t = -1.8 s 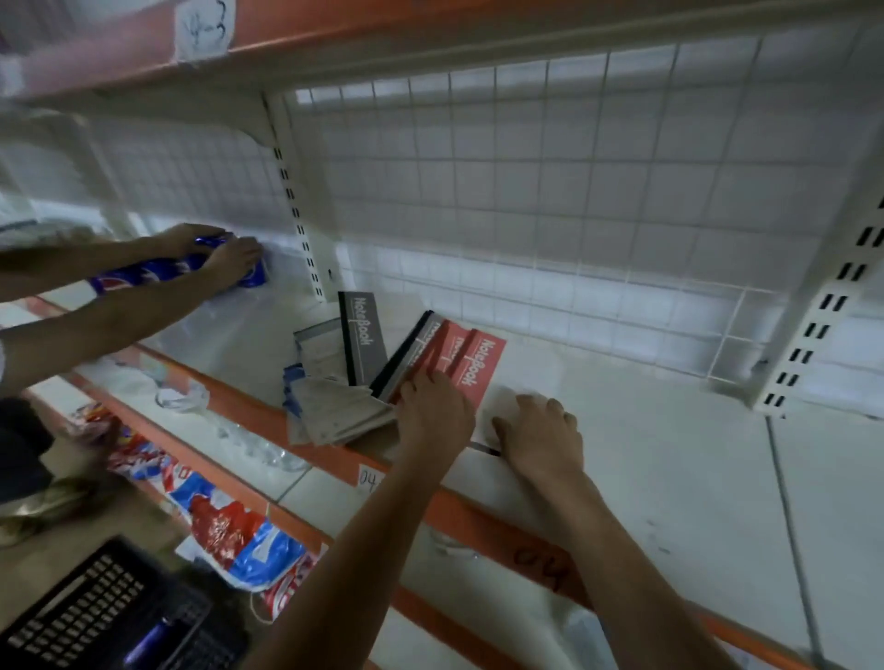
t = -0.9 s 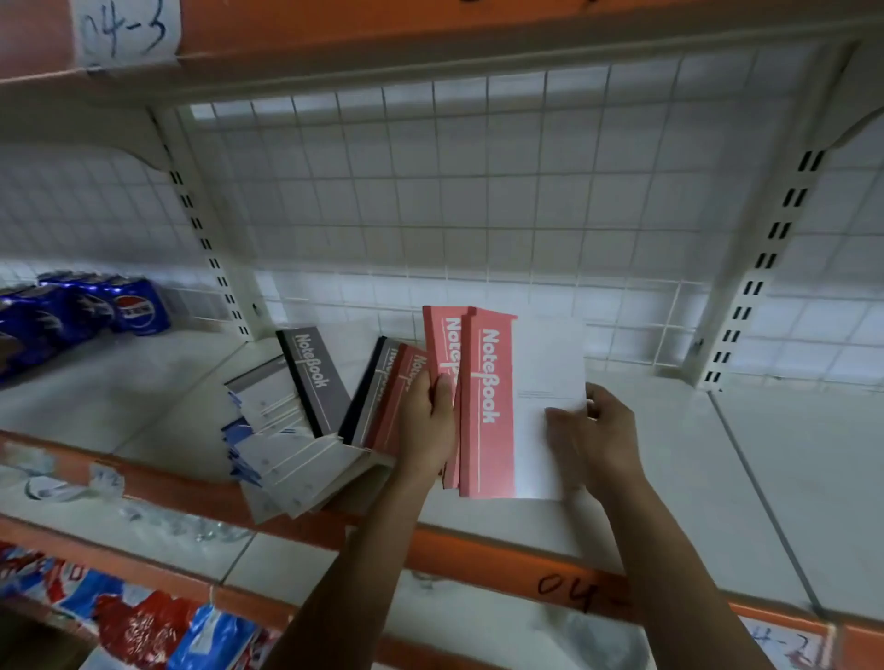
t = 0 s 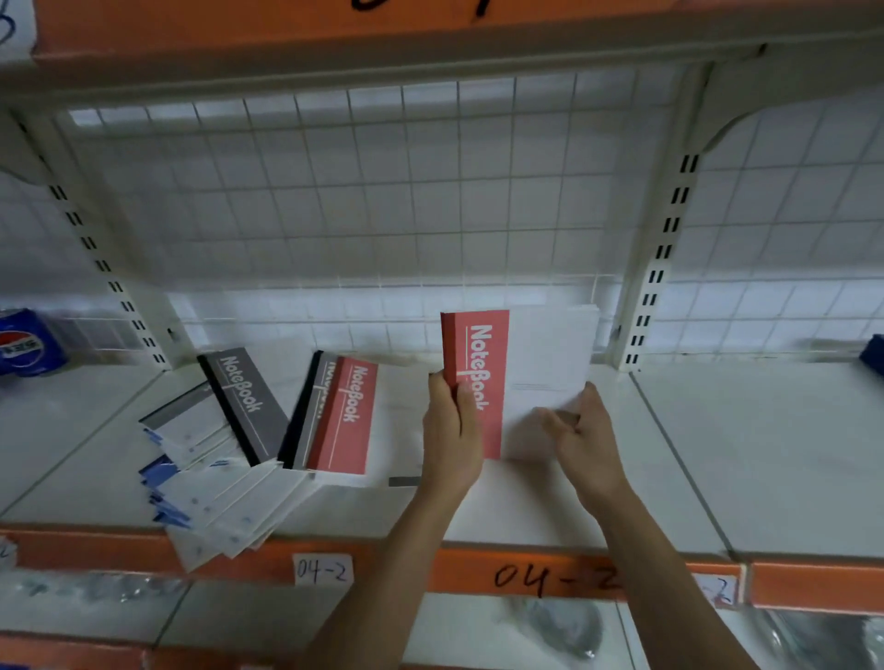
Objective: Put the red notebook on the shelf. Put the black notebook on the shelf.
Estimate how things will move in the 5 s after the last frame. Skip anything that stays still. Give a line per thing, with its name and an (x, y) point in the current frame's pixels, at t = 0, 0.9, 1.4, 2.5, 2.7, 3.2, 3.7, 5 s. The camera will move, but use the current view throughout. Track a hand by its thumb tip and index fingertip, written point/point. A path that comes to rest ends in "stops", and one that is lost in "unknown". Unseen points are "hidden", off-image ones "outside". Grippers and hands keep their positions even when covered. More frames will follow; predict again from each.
bunch of red notebooks: (518, 384) outside outside outside outside outside outside hidden
left hand: (466, 381)/(465, 375) (779, 476)/(786, 482) outside outside outside outside outside outside
right hand: (539, 407)/(551, 387) outside outside outside outside outside outside outside

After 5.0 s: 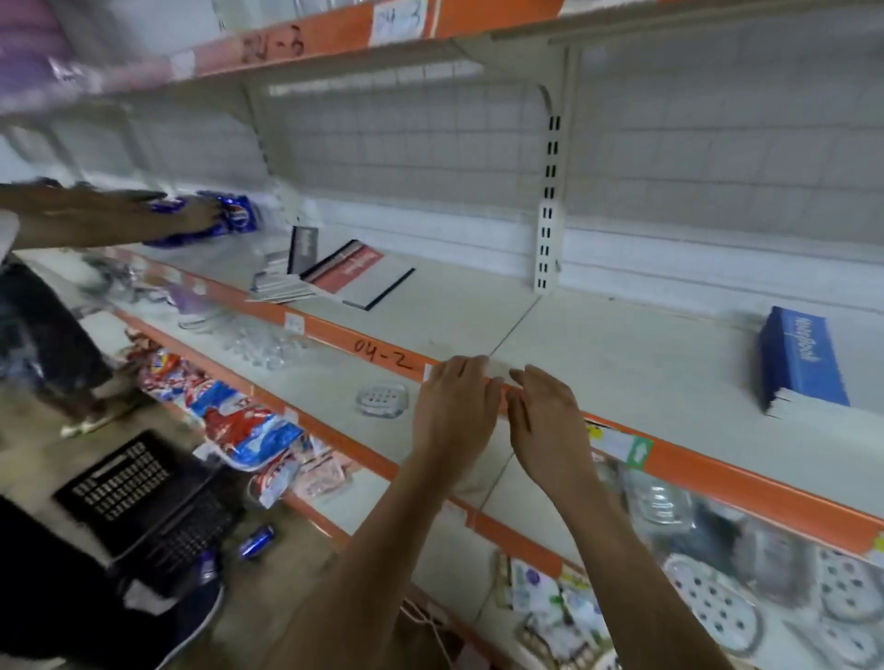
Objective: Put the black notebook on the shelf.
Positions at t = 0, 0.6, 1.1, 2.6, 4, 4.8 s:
single red notebook: (362, 273) (362, 273) (362, 273) (432, 294) (432, 311) (432, 311)
bunch of black notebooks: (331, 261) (331, 261) (331, 261) (367, 273) (397, 251) (396, 262)
left hand: (493, 374)/(482, 364) (363, 300)/(351, 286) (327, 278)/(323, 263) (375, 303)/(383, 278) (327, 227)/(329, 226) (358, 279)/(326, 248)
right hand: (518, 401)/(513, 383) (367, 316)/(374, 297) (338, 304)/(352, 278) (403, 306)/(404, 303) (416, 250)/(426, 248) (403, 254)/(409, 242)

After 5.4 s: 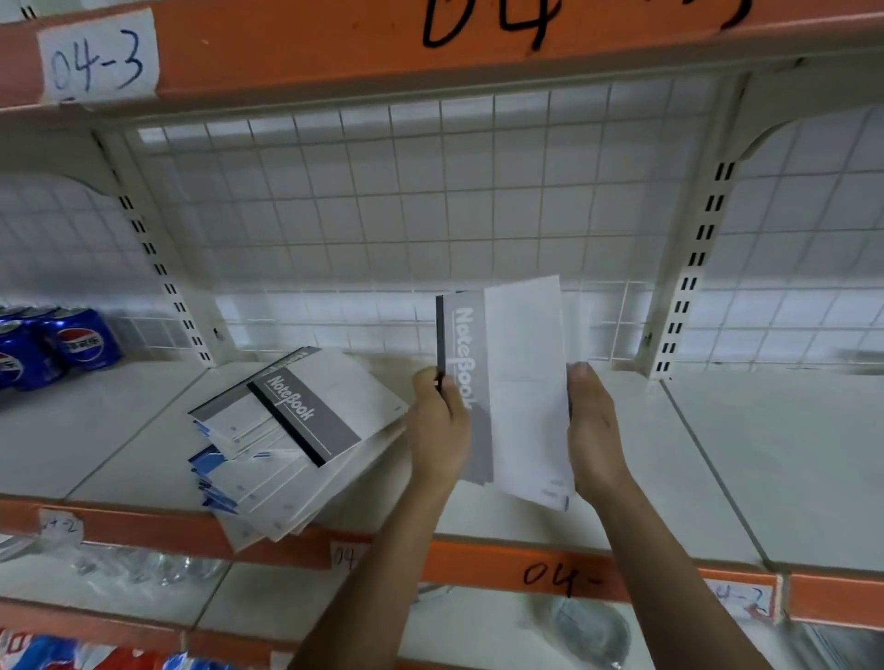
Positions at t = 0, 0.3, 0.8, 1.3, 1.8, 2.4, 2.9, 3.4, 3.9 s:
bunch of black notebooks: (506, 391) (512, 403) (567, 377) (780, 393) (826, 429) (808, 422) (806, 402) stops
left hand: (441, 374)/(447, 381) (444, 402)/(454, 400) (504, 427)/(504, 405) (768, 450)/(774, 412) (872, 465)/(871, 465) (845, 443)/(850, 437) (790, 406)/(757, 398) (574, 425)/(546, 408) (389, 434)/(360, 403)
right hand: (566, 365)/(542, 349) (539, 410)/(551, 379) (591, 435)/(598, 441) outside outside outside (880, 416)/(863, 394) (617, 447)/(604, 419) (454, 442)/(458, 415)

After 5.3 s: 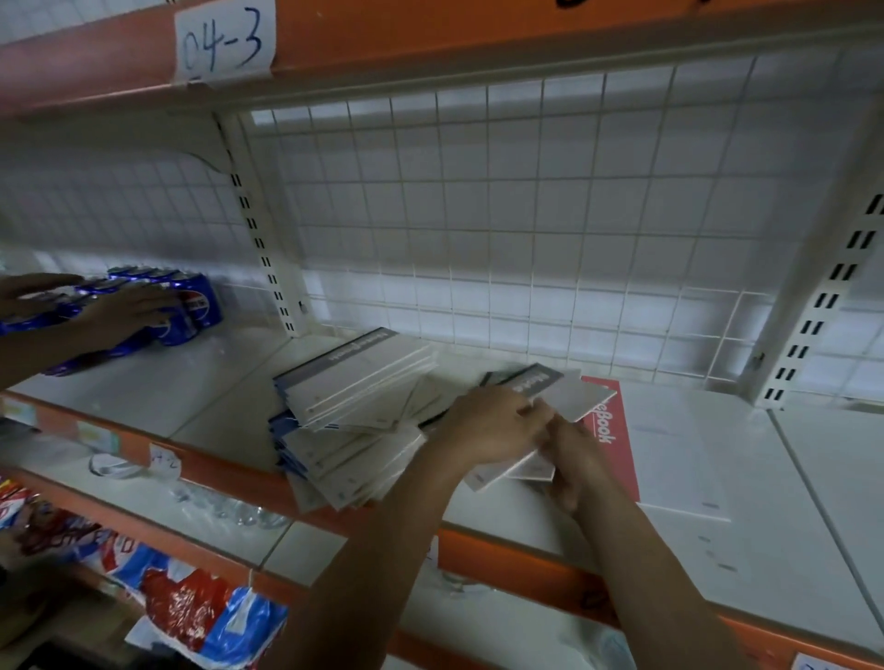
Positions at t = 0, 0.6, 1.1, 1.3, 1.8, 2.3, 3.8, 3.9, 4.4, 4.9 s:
bunch of black notebooks: (532, 414) (507, 450) (564, 388) (549, 403) (524, 404) (601, 379) outside outside outside outside
left hand: (540, 404)/(529, 422) (438, 387)/(430, 389) (505, 370)/(480, 350) (506, 388)/(505, 373) (468, 426)/(476, 393) (554, 440)/(551, 412) outside outside outside outside
right hand: (529, 404)/(514, 407) (543, 431)/(532, 420) (580, 400)/(580, 370) (555, 433)/(555, 400) (546, 471)/(539, 418) (659, 467)/(677, 422) outside outside outside outside

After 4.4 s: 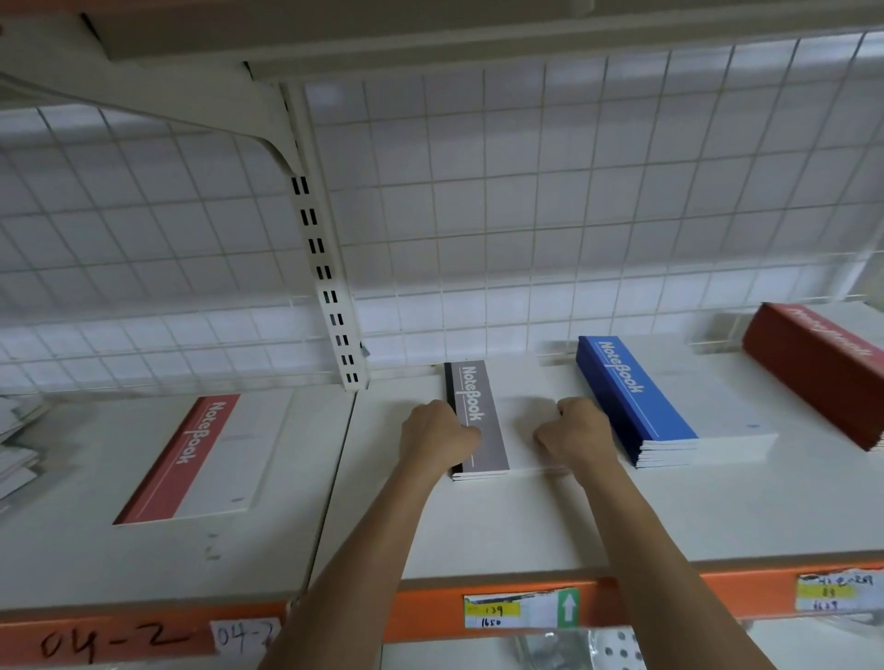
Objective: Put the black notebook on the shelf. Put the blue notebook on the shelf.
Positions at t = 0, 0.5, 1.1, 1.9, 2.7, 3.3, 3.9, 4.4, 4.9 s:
bunch of blue notebooks: outside outside outside outside (70, 473) (59, 469) (52, 472) (54, 419) (72, 428)
left hand: (465, 430)/(455, 438) (401, 406)/(386, 397) (63, 463)/(52, 446) outside outside outside outside outside outside
right hand: (547, 434)/(555, 434) (465, 412)/(472, 386) (135, 475)/(154, 459) outside (29, 467)/(19, 452) (33, 458)/(23, 439) (34, 454)/(49, 453) (47, 436)/(46, 408) (64, 476)/(90, 439)

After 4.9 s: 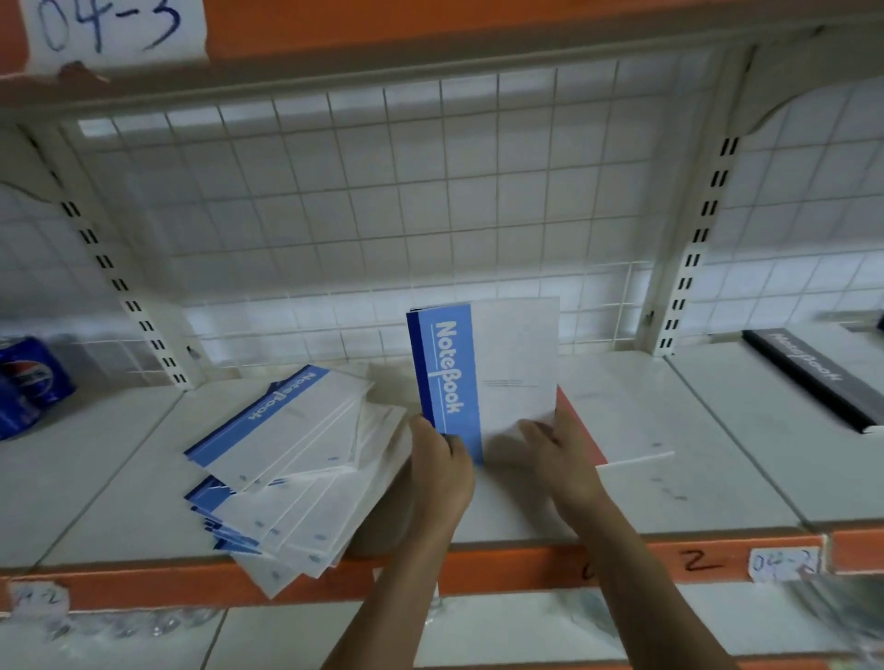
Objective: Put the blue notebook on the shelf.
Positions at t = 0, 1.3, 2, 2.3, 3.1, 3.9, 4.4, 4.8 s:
bunch of blue notebooks: (486, 380) outside outside outside outside outside hidden hidden
left hand: (446, 434)/(445, 431) outside outside outside outside outside/(844, 377) (674, 501)/(624, 466) (511, 459)/(469, 427)
right hand: (521, 420)/(521, 389) outside outside outside outside outside (730, 504)/(692, 460) (560, 462)/(538, 429)

